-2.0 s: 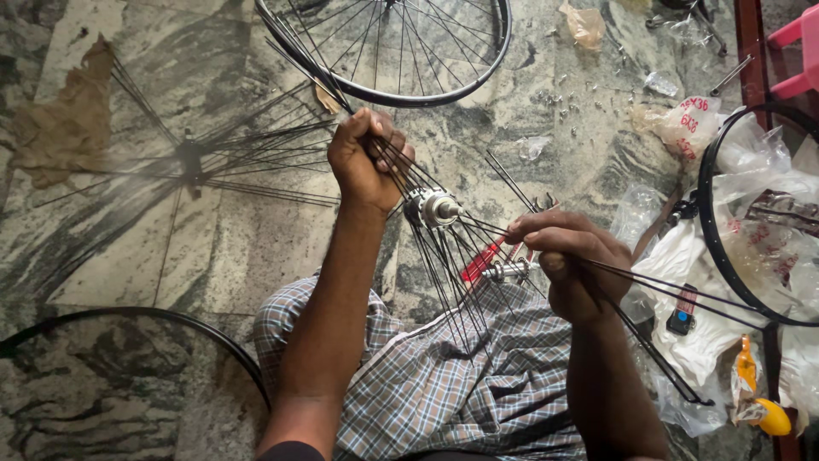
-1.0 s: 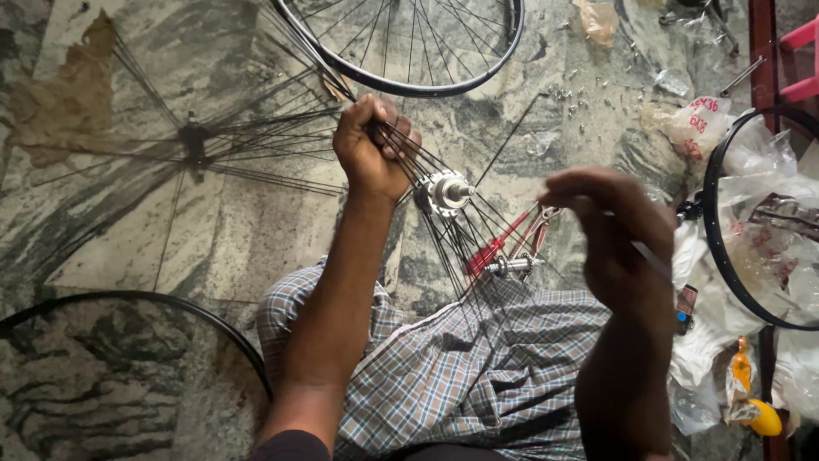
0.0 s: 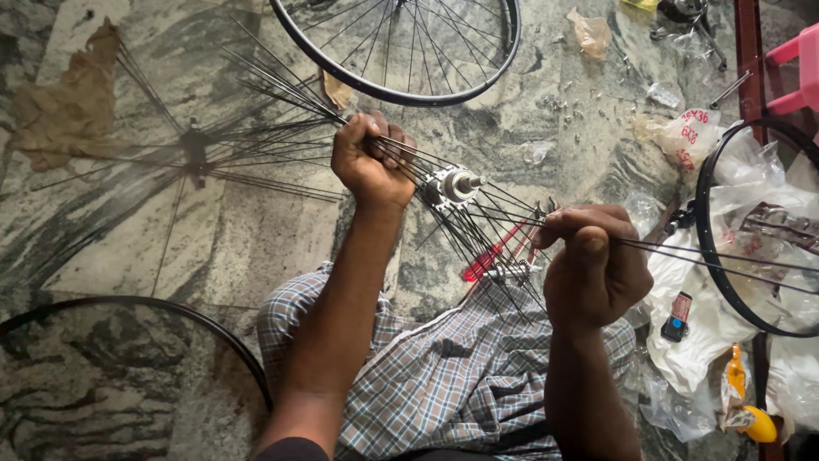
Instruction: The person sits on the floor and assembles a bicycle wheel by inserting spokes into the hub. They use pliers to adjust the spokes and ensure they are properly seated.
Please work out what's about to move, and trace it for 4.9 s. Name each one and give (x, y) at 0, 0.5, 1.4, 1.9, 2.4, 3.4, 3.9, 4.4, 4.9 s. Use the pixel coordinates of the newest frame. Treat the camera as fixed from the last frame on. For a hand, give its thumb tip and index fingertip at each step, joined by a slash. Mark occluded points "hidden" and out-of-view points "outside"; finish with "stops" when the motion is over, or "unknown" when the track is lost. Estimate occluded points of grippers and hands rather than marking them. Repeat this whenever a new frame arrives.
silver wheel hub with spokes: (450, 188) (450, 191) (455, 196) (453, 199) (430, 197) (381, 182) (387, 185) (399, 193) (422, 200)
bunch of loose black spokes: (646, 246) (648, 226) (650, 201) hidden hidden hidden hidden hidden hidden
bunch of loose black spokes: hidden hidden hidden hidden hidden (433, 197) (450, 195) (465, 193) (542, 203)
left hand: (355, 116)/(368, 136) (355, 117)/(370, 137) (364, 119)/(376, 137) (366, 119)/(379, 139) (377, 121)/(377, 129) (296, 113)/(304, 123) (301, 115)/(309, 128) (304, 119)/(316, 130) (331, 116)/(343, 134)
right hand: (599, 240)/(571, 216) (600, 226)/(571, 210) (635, 200)/(626, 186) (513, 199)/(531, 156) (527, 184)/(526, 177) (445, 217)/(444, 198) (452, 207)/(455, 201) (458, 198)/(460, 190) (535, 200)/(530, 200)

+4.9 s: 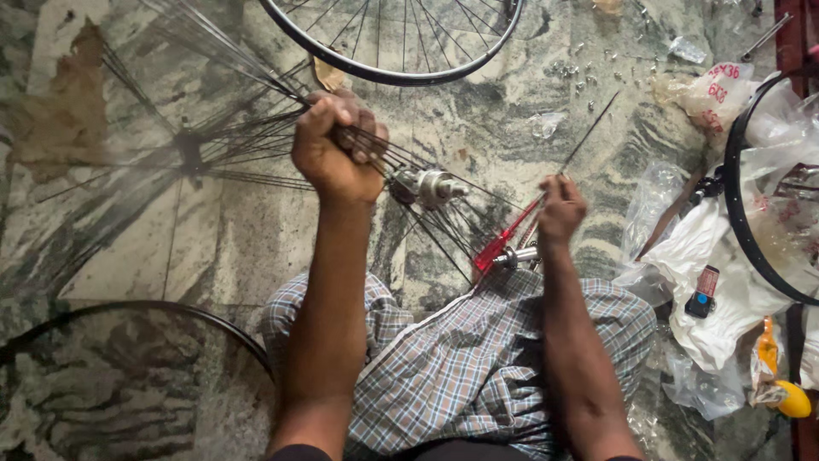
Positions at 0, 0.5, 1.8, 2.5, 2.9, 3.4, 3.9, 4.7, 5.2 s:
silver wheel hub with spokes: (424, 187) (454, 193) stops
bunch of loose black spokes: (558, 177) (663, 227) (624, 259) (623, 249) (621, 242) (622, 237) (620, 247) (622, 234) (630, 203)
left hand: (319, 98)/(334, 118) (361, 105)/(370, 120) (367, 108)/(379, 126) (370, 109)/(380, 126) (369, 105)/(379, 125) (373, 110)/(383, 126) (378, 114)/(381, 122) (375, 113)/(379, 123) (372, 115)/(380, 131)
right hand: (550, 173)/(546, 174) (663, 230)/(660, 210) (552, 233)/(541, 216) (554, 226)/(540, 212) (559, 222)/(546, 209) (557, 214)/(548, 201) (541, 219)/(533, 209) (549, 216)/(532, 204) (564, 199)/(546, 186)

